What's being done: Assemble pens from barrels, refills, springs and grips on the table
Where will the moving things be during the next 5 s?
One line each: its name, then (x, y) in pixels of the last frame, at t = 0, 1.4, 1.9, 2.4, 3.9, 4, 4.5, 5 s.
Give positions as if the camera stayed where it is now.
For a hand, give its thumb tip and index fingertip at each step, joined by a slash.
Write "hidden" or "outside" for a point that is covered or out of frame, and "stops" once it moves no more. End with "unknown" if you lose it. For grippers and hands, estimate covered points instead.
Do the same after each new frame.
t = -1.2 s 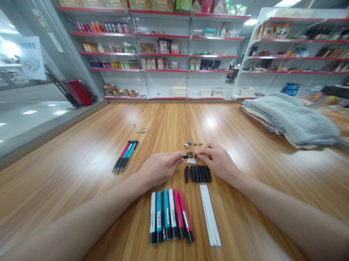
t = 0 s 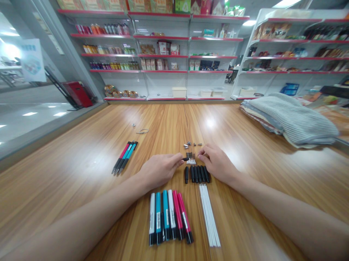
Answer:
left hand: (183, 163)/(178, 165) (183, 166)/(182, 165) (183, 165)/(183, 165) (183, 167)/(186, 165) (171, 152)/(169, 153) (171, 152)/(169, 154) (172, 153)/(171, 155) (173, 152)/(174, 155)
right hand: (201, 156)/(201, 158) (197, 163)/(194, 164) (197, 162)/(197, 166) (202, 168)/(198, 167) (204, 161)/(202, 161) (204, 161)/(201, 162) (206, 158)/(204, 162) (205, 157)/(203, 158)

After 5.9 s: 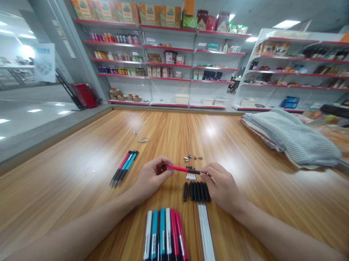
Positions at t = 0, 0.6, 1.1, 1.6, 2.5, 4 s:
left hand: (174, 170)/(173, 168) (174, 168)/(176, 171) (174, 169)/(175, 173) (172, 166)/(173, 176) (170, 167)/(171, 178) (172, 170)/(176, 175)
right hand: (204, 174)/(202, 177) (205, 175)/(201, 176) (205, 175)/(202, 177) (204, 176)/(202, 177) (202, 183)/(200, 184) (201, 182)/(207, 188)

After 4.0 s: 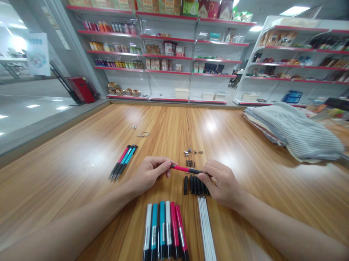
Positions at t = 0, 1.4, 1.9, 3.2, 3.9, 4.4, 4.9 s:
pink pen with black grip: (183, 169) (186, 168) (188, 169) (163, 174) (159, 173) (137, 153) (110, 157)
left hand: (171, 164)/(176, 169) (165, 159)/(167, 177) (170, 165)/(166, 177) (163, 151)/(163, 146) (163, 151)/(162, 148) (148, 138)/(151, 135) (123, 147)/(119, 147)
right hand: (202, 175)/(207, 182) (210, 169)/(217, 181) (209, 172)/(217, 184) (202, 176)/(204, 182) (204, 172)/(206, 182) stops

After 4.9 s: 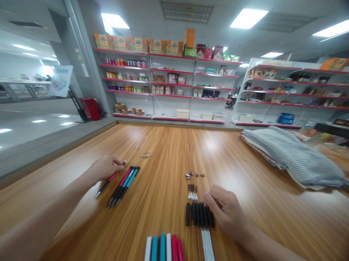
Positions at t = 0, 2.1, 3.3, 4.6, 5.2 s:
pink pen with black grip: (110, 179) hidden (119, 187) stops
right hand: (206, 196)/(210, 209) (210, 184)/(210, 198) (205, 189)/(203, 189) (197, 215)/(193, 212) (196, 217)/(195, 219)

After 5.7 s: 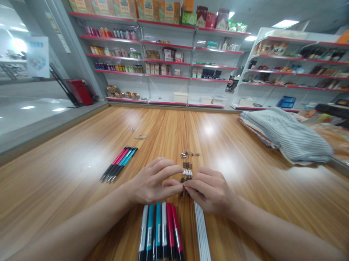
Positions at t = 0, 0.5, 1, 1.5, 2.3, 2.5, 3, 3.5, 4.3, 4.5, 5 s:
left hand: (175, 181)/(182, 186) (176, 181)/(181, 186) (176, 181)/(184, 186) (177, 182)/(185, 184) (178, 183)/(184, 188) (178, 185)/(184, 188) (175, 176)/(179, 175) (171, 182)/(186, 186) (171, 184)/(182, 185) (173, 184)/(182, 185) (175, 184)/(186, 175)
right hand: (191, 189)/(187, 188) (189, 189)/(190, 191) (191, 189)/(187, 188) (192, 184)/(190, 185) (191, 190)/(188, 189) (191, 190)/(190, 191) (203, 162)/(202, 164) (200, 165)/(198, 164) (201, 168)/(198, 169) (194, 194)/(187, 195) (188, 223)/(180, 226)

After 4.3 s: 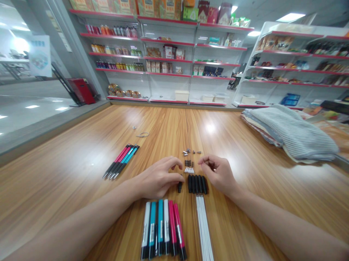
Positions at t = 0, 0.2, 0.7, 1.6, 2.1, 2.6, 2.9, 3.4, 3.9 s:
pink pen barrel: (180, 230) (180, 230) (180, 231) (183, 230) (182, 203) (188, 174) (186, 167) (186, 163) (187, 167)
left hand: (173, 181)/(184, 183) (175, 182)/(184, 182) (177, 182)/(188, 173) (173, 180)/(190, 173) (173, 178)/(187, 172) (178, 179)/(186, 173) (175, 171)/(180, 167) (175, 168)/(176, 162) (179, 171)/(181, 169)
right hand: (203, 166)/(200, 167) (196, 192)/(189, 192) (190, 220)/(182, 222) (195, 229)/(185, 226) (192, 209)/(188, 208) (192, 177)/(188, 173) (193, 170)/(191, 168) (196, 166)/(194, 163) (198, 170)/(195, 164)

